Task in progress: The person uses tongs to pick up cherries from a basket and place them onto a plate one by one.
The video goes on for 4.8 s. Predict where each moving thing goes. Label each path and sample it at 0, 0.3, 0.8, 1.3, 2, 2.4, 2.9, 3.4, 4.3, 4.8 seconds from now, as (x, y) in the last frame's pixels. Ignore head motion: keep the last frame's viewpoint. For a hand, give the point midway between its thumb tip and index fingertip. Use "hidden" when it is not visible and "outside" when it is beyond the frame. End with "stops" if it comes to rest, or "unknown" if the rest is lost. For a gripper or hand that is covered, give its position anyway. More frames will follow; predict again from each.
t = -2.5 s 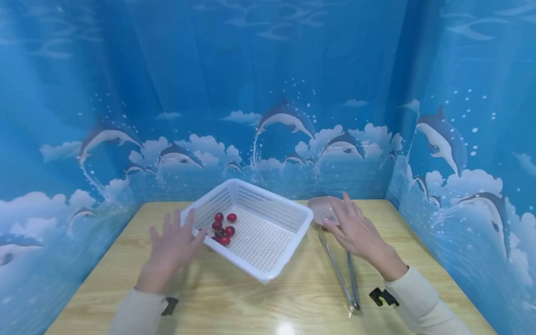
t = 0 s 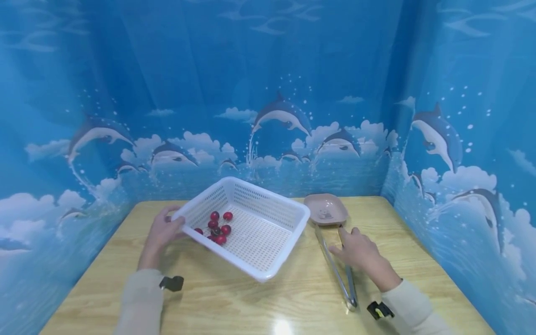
metal tongs: (340, 271) (340, 271) (340, 272) (343, 252) (357, 220) (349, 213) (326, 208) (306, 209) (278, 202) (269, 200)
right hand: (335, 240) (329, 251) (332, 256) (339, 244) (354, 219) (341, 207) (320, 206) (299, 211) (272, 205) (265, 203)

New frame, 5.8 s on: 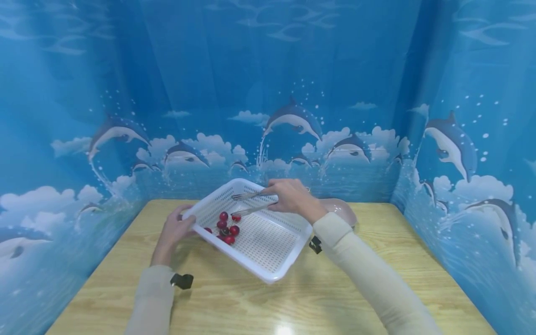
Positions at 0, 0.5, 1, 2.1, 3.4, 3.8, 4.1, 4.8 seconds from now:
metal tongs: (266, 199) (261, 200) (259, 201) (254, 206) (256, 195) (264, 192) (273, 192) (301, 198)
red cherry: (236, 217) (236, 217) (236, 217) (234, 216) (231, 204) (233, 198) (237, 197) (259, 199)
right hand: (262, 203) (257, 205) (257, 204) (254, 207) (254, 198) (260, 195) (267, 196) (295, 203)

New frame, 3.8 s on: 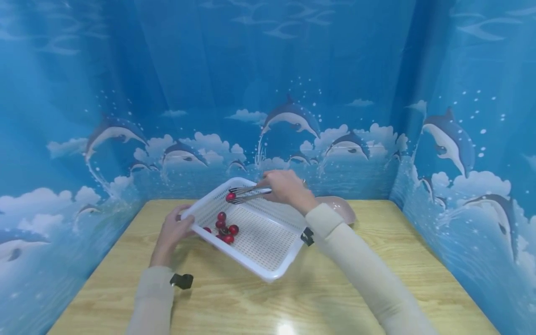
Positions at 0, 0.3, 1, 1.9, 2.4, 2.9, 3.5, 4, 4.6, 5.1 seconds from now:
metal tongs: (262, 191) (272, 191) (299, 197) (321, 210) (325, 212) (329, 211) (347, 205) (356, 204) (359, 205) (363, 209)
red cherry: (231, 197) (236, 196) (257, 198) (276, 206) (279, 207) (283, 205) (303, 194) (315, 192) (321, 192) (327, 197)
right hand: (259, 194) (266, 195) (293, 201) (314, 212) (316, 214) (322, 213) (342, 208) (351, 205) (355, 206) (358, 210)

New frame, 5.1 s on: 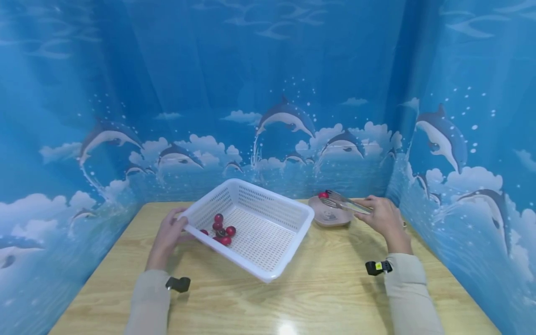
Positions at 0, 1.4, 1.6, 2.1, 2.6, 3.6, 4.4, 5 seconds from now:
metal tongs: (359, 207) (356, 216) (357, 215) (356, 206) (352, 202) (337, 205) (316, 204) (294, 200)
red cherry: (323, 196) (325, 210) (326, 208) (331, 209) stops
right hand: (354, 208) (352, 217) (353, 215) (351, 205) (345, 203) (327, 207) (310, 207) (287, 204)

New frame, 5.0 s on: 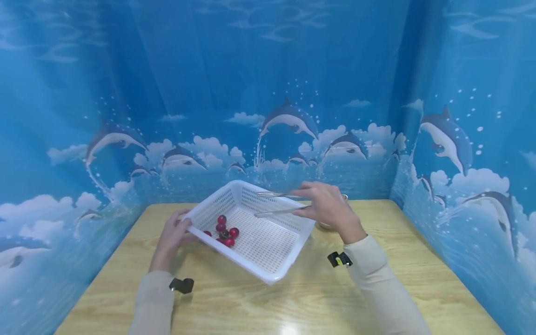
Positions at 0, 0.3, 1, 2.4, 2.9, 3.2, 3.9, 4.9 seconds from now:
metal tongs: (297, 202) (289, 202) (269, 204) (253, 213) (250, 216) (251, 213) (256, 208) (272, 208)
red cherry: (234, 233) (234, 233) (234, 233) (234, 233) (233, 233) (233, 230) (234, 222) (239, 220)
right hand: (290, 206) (281, 205) (264, 207) (253, 214) (250, 218) (251, 216) (254, 211) (266, 213)

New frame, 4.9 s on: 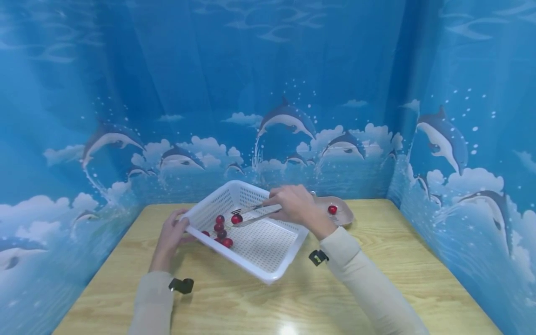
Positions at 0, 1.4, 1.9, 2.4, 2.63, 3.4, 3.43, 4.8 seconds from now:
metal tongs: (271, 207) (289, 217) (298, 224) (305, 221) (309, 219) (320, 213) (321, 213) (347, 205)
red cherry: (237, 220) (249, 225) (254, 228) (260, 224) (263, 221) (275, 211) (276, 211) (306, 198)
right hand: (264, 213) (282, 222) (288, 226) (295, 225) (298, 223) (310, 215) (310, 215) (340, 206)

